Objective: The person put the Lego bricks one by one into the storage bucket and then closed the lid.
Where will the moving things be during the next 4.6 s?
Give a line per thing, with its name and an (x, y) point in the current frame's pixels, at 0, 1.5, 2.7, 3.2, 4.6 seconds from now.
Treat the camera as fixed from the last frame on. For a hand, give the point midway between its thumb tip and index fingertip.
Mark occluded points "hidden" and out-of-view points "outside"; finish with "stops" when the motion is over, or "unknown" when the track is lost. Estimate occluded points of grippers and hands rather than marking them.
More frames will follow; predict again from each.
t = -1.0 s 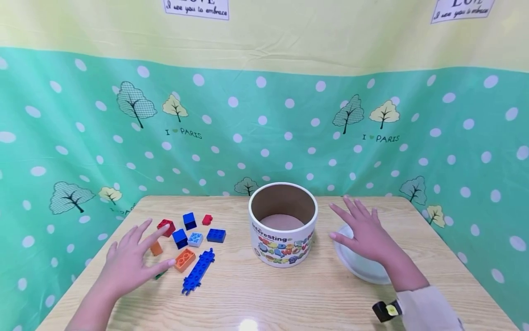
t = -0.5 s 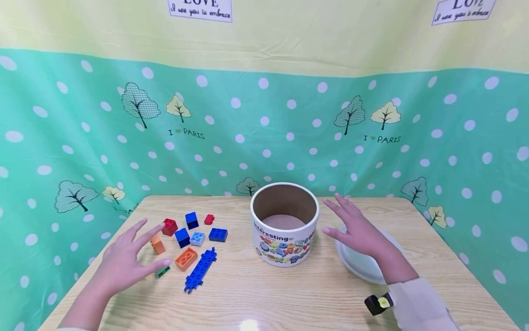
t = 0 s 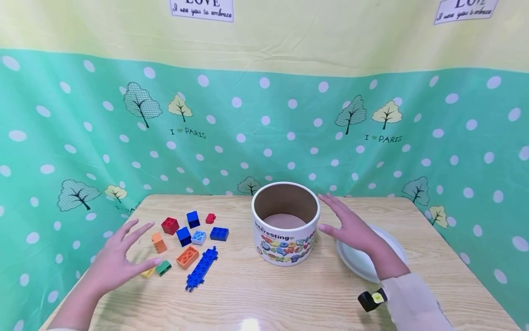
yellow Lego brick: (148, 272) (148, 272) (148, 269) (146, 267) (178, 239)
left hand: (151, 242) (141, 255) (147, 269) (145, 268) (178, 241)

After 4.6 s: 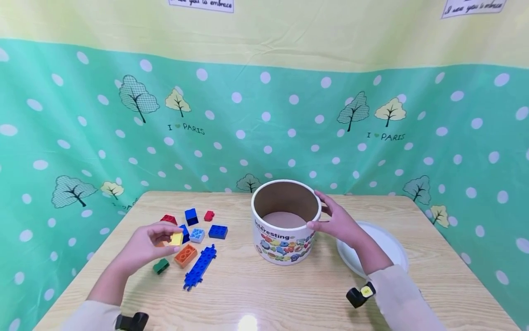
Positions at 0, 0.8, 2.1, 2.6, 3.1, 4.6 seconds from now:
yellow Lego brick: (176, 239) (207, 225) (252, 194) (266, 184) (280, 183) (288, 218)
left hand: (176, 240) (207, 227) (254, 197) (267, 188) (281, 185) (284, 179)

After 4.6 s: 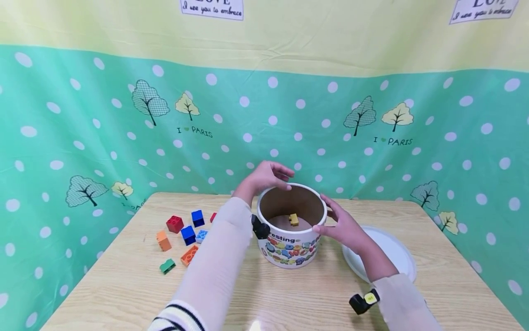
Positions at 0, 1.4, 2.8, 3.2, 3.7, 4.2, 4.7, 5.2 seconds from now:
left hand: (290, 182) (252, 202) (191, 236) (175, 243) (160, 250) (158, 258) (160, 265) (162, 271)

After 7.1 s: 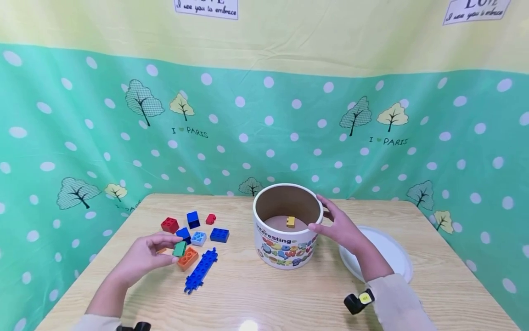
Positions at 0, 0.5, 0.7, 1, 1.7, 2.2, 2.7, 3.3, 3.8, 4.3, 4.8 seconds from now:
green Lego brick: (179, 249) (201, 239) (212, 235) (228, 227) (258, 208) (270, 195) (282, 186) (287, 183) hidden hidden hidden
left hand: (175, 250) (197, 240) (208, 236) (224, 227) (254, 209) (267, 196) (280, 187) (285, 182) (283, 176) (263, 181) (252, 190)

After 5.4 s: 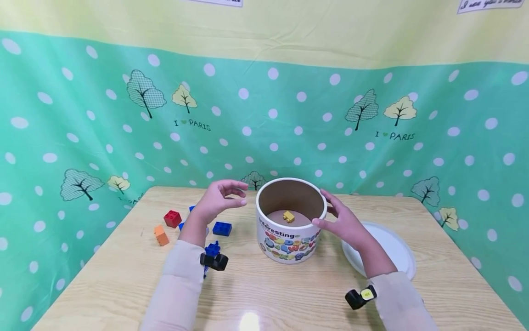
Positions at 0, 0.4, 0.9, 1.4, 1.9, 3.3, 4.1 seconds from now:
left hand: (244, 195) (233, 201) (218, 206) (205, 212) (187, 220) (154, 236) (157, 242)

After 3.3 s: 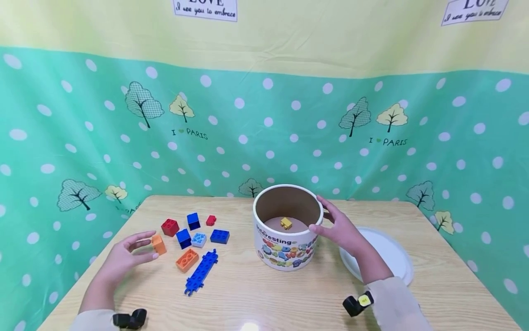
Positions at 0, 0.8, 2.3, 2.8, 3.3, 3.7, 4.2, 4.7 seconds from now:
small orange Lego brick: (159, 245) (163, 248) (181, 234) (192, 231) (211, 227) (222, 225) (236, 218) (249, 207)
left hand: (151, 244) (154, 250) (175, 235) (187, 233) (207, 229) (220, 225) (234, 217) (248, 207)

